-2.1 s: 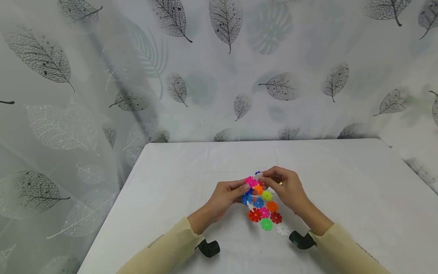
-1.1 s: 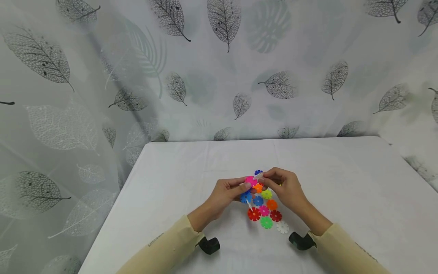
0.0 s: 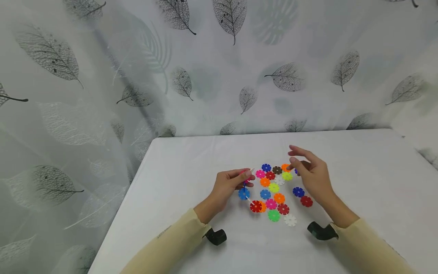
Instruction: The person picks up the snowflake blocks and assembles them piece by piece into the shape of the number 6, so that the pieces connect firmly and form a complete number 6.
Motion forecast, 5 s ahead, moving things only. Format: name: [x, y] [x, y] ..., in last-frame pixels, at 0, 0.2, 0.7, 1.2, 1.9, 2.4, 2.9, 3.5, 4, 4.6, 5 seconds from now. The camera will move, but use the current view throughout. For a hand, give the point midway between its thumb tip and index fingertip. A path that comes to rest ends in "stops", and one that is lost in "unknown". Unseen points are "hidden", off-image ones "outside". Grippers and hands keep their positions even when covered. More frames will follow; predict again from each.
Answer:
dark blue snowflake block: [298, 192] [298, 192] [298, 192] [298, 192] [298, 191] [290, 187] [272, 173] [263, 168] stops
right hand: [292, 153] [304, 151] [313, 160] [303, 184] [299, 193] [292, 186] [274, 172] [268, 167] stops

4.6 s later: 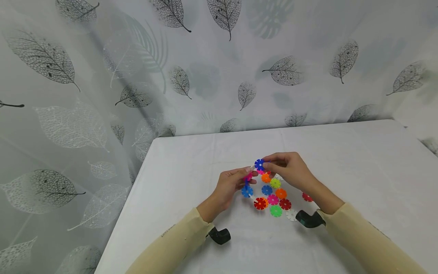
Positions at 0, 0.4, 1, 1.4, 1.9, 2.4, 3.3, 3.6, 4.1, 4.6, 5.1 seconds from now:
white snowflake block: [253, 169] [253, 170] [254, 170] [253, 172] hidden hidden [244, 170] hidden hidden hidden hidden
dark blue snowflake block: [259, 164] [260, 165] [260, 164] [257, 166] [257, 169] [254, 167] [246, 163] [247, 164] [249, 164] [251, 165] [252, 166]
dark blue snowflake block: [301, 165] [301, 165] [301, 165] [301, 165] [301, 165] [301, 165] [301, 165] [301, 165] [301, 165] [301, 164] [290, 168]
left hand: [255, 170] [255, 170] [256, 171] [255, 171] [257, 170] [254, 167] [246, 163] [246, 163] [248, 164] [250, 164] [251, 165]
right hand: [265, 164] [264, 163] [262, 161] [260, 163] [261, 165] [271, 149] [304, 146] [305, 160] [304, 166] [303, 167] [294, 167]

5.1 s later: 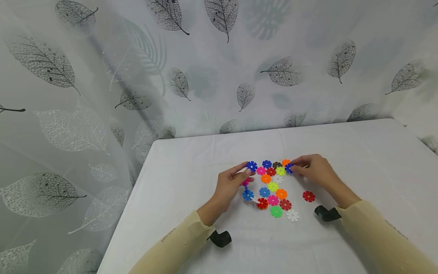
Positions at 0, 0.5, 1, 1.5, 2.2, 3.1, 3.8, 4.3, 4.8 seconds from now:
dark blue snowflake block: [289, 168] [269, 166] [265, 166] [265, 165] [264, 165] [264, 169] [262, 173] [261, 173] [256, 171]
left hand: [251, 166] [253, 167] [253, 167] [254, 168] [255, 168] [256, 170] [260, 175] [257, 174] [253, 171]
right hand: [293, 167] [276, 167] [271, 167] [270, 167] [269, 168] [271, 171] [268, 173] [270, 166] [296, 154]

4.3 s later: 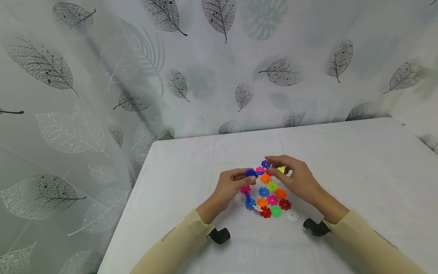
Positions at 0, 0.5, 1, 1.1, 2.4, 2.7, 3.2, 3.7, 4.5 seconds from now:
dark blue snowflake block: [259, 174] [255, 171] [252, 168] [252, 168] [253, 173] [253, 173] [255, 175] stops
red snowflake block: [307, 196] [307, 196] [307, 196] [307, 196] [304, 197] [300, 198] [283, 188] [270, 176] [265, 170]
right hand: [269, 166] [294, 153] [306, 161] [306, 163] [305, 198] [301, 198] [287, 187] [277, 176] [272, 170]

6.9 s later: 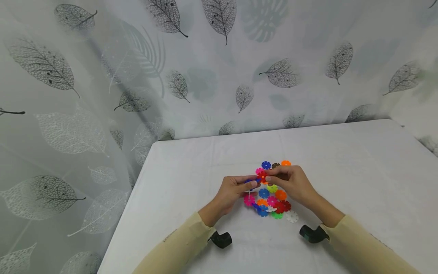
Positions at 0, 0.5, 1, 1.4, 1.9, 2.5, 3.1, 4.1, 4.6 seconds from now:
multicolored snowflake block chain: [255, 205] [255, 206] [252, 203] [249, 195] [247, 194] [249, 200] [248, 204] [252, 209] [254, 212]
white snowflake block: [249, 193] [249, 194] [245, 191] [240, 185] [238, 183] [240, 187] [240, 192] [245, 196] [247, 198]
dark blue snowflake block: [248, 182] [247, 183] [245, 185] [239, 178] [235, 176] [238, 181] [239, 184] [244, 189] [246, 189]
red snowflake block: [263, 177] [262, 175] [254, 171] [245, 162] [240, 161] [244, 165] [246, 170] [253, 174] [255, 176]
orange snowflake block: [281, 196] [281, 196] [281, 196] [281, 196] [281, 196] [281, 196] [280, 196] [270, 176] [268, 174]
left hand: [259, 180] [261, 176] [254, 171] [245, 163] [240, 161] [244, 166] [246, 170] [253, 175] [255, 176]
right hand: [268, 178] [267, 175] [282, 157] [288, 162] [285, 179] [282, 197] [282, 198] [274, 178] [271, 175]

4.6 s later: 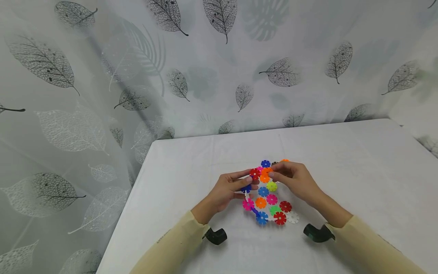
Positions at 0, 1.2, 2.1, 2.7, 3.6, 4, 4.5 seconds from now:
multicolored snowflake block chain: [254, 210] [250, 212] [251, 215] [249, 215] [241, 204] stops
white snowflake block: [246, 196] [244, 196] [246, 200] [245, 201] [235, 192] stops
dark blue snowflake block: [246, 188] [246, 188] [247, 192] [246, 193] [234, 184] stops
red snowflake block: [255, 174] [254, 176] [256, 179] [255, 180] [243, 170] stops
orange snowflake block: [268, 173] [265, 174] [265, 177] [263, 178] [251, 170] stops
left hand: [255, 175] [255, 175] [258, 180] [257, 180] [243, 171] stops
right hand: [270, 173] [270, 175] [272, 180] [269, 181] [290, 171] [286, 196] [285, 208]

